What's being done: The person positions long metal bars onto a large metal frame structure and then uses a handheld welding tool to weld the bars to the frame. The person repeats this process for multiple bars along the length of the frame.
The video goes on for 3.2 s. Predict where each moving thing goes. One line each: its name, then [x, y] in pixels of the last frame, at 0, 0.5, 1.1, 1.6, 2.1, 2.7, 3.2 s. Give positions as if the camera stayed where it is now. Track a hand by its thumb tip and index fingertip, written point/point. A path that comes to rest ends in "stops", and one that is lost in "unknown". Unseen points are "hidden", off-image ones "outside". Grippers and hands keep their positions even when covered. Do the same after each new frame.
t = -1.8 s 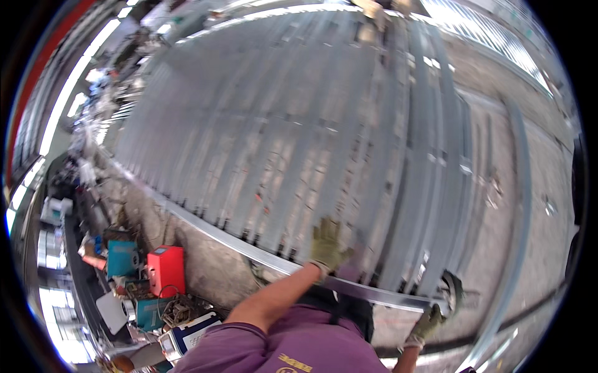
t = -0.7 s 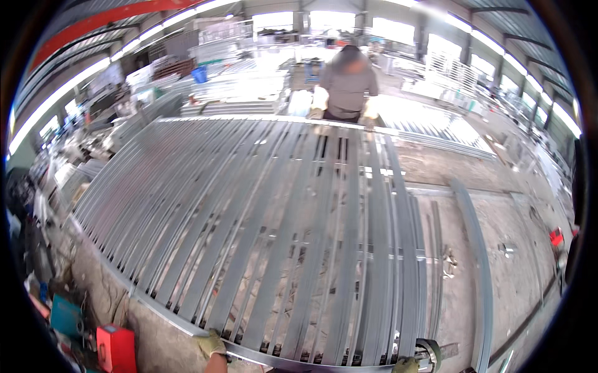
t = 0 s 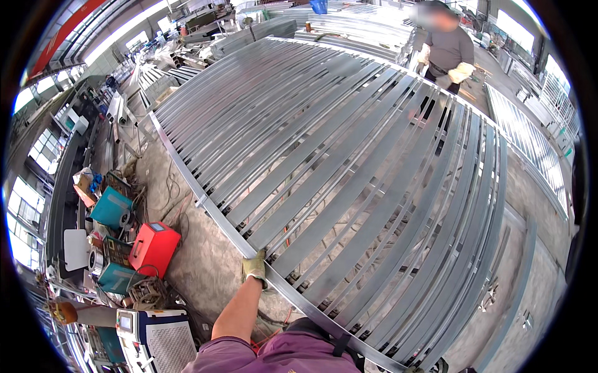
left hand: [265, 250]/[251, 251] [254, 242]/[235, 246] [253, 242]/[237, 247] [252, 244]/[230, 238] [245, 235]/[237, 229] [260, 268]/[255, 263] [254, 357]/[253, 355]
right hand: [417, 361]/[416, 367] [414, 361]/[412, 370] [412, 368]/[417, 372] [412, 368]/[416, 372] [402, 364]/[410, 369] [436, 366]/[437, 366] [429, 351]/[425, 359]

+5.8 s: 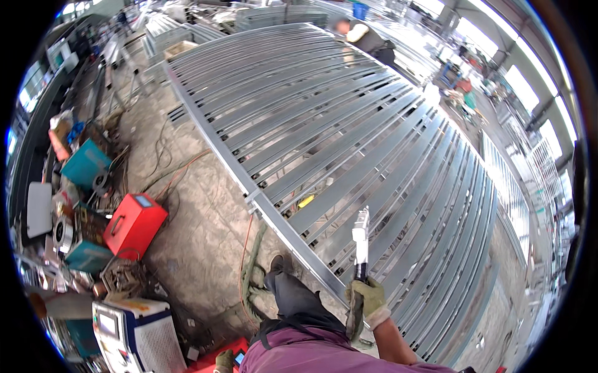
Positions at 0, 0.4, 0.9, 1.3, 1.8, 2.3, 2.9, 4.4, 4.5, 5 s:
handheld laser welding gun: [361, 242] [349, 210] [335, 215] [335, 204] stops
left hand: [231, 352]/[232, 352] [208, 325]/[206, 323] [187, 212]/[182, 208] [229, 178]/[242, 154] [230, 187]/[250, 169] [226, 186]/[250, 171] [230, 187]/[251, 173] [226, 187]/[252, 170] stops
right hand: [354, 282]/[352, 281] [337, 244]/[338, 246] [322, 247]/[327, 249] [302, 238]/[322, 231] [269, 236]/[288, 219] [270, 234]/[288, 220] [288, 187]/[312, 194] [293, 181]/[321, 186] [293, 180]/[322, 186] [296, 167]/[322, 184]

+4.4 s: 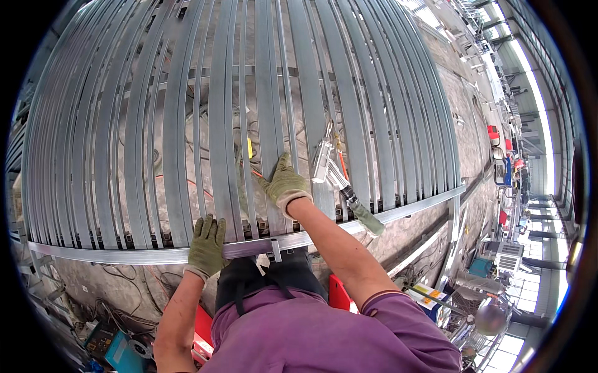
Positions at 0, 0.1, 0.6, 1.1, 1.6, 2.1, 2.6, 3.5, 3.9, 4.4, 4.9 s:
left hand: [229, 260]/[222, 221] [229, 260]/[222, 221] [229, 261]/[221, 223] [234, 257]/[223, 220] [240, 263]/[227, 245] [245, 245]/[252, 256] [251, 255]/[252, 266] [250, 247]/[252, 258] [258, 259]/[247, 251] [256, 249]/[258, 221] [239, 244]/[244, 217]
right hand: [263, 181]/[290, 154] [263, 180]/[291, 152] [258, 172]/[292, 153] [260, 177]/[292, 153] [298, 212]/[296, 219] [304, 239]/[297, 253] [305, 244]/[299, 260] [302, 238]/[295, 252] [297, 237]/[291, 248] [293, 231]/[284, 247] [294, 259]/[290, 260]

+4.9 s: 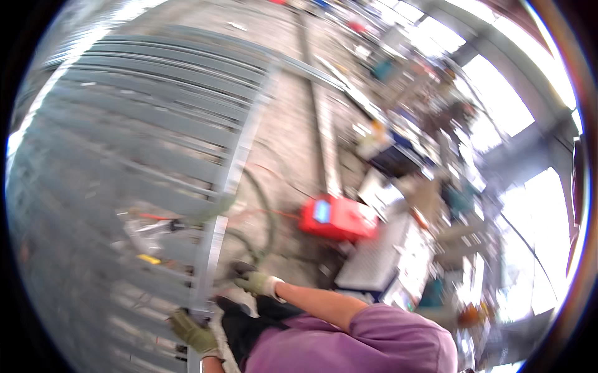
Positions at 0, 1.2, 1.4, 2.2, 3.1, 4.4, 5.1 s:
small flat metal scraper: hidden [406, 282] hidden hidden [224, 274] [228, 244] [235, 254]
left hand: [204, 321]/[180, 308] [254, 341]/[228, 339] [244, 353]/[222, 352] [275, 313]/[273, 311] [228, 274]/[227, 266] [229, 256]/[229, 252] [234, 259]/[231, 256]
right hand: [242, 284]/[246, 285] [403, 282]/[409, 287] [407, 281]/[414, 282] [349, 273]/[350, 263] [238, 280]/[228, 276] [226, 251]/[202, 246] [228, 253]/[203, 252]

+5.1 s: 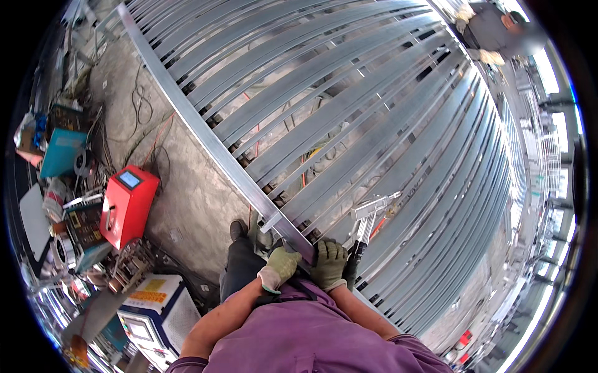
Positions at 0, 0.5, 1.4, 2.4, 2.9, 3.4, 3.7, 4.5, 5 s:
small flat metal scraper: [299, 264] [289, 254] [287, 249] [288, 238] [285, 241] [291, 252] [289, 248] [290, 239] hidden
left hand: [295, 260]/[299, 258] [287, 259]/[292, 258] [289, 254]/[292, 254] [296, 243]/[300, 249] [272, 186]/[272, 164] [279, 179]/[274, 160] stops
right hand: [305, 261]/[320, 241] [326, 251]/[335, 246] [330, 246]/[334, 244] [292, 263]/[301, 243] [296, 252]/[299, 244] [293, 265]/[298, 254] [291, 258]/[296, 251] [291, 247]/[298, 245] [292, 236]/[296, 234]

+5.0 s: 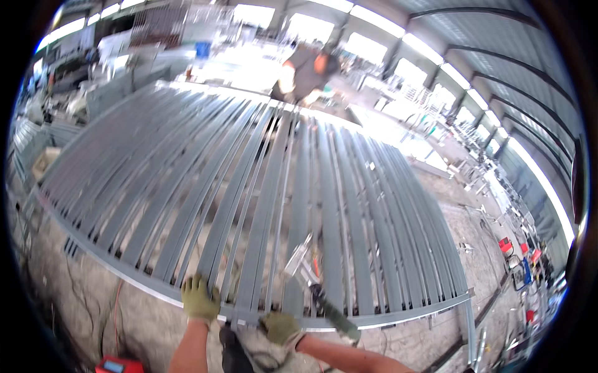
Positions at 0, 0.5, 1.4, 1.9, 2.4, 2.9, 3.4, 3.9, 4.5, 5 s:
left hand: [208, 290]/[197, 279] [204, 291]/[195, 282] [202, 292]/[192, 280] [206, 299]/[196, 284] [205, 301]/[195, 284] [189, 285]/[180, 270] [189, 286]/[181, 277] [194, 288]/[184, 284] stops
right hand: [257, 327]/[259, 324] [247, 316]/[251, 312] [246, 316]/[249, 317] [257, 322]/[256, 316] [256, 321]/[256, 315] [250, 318]/[254, 313] [246, 320]/[250, 319] [245, 316]/[251, 320] [241, 316]/[248, 321] [238, 316]/[244, 322]

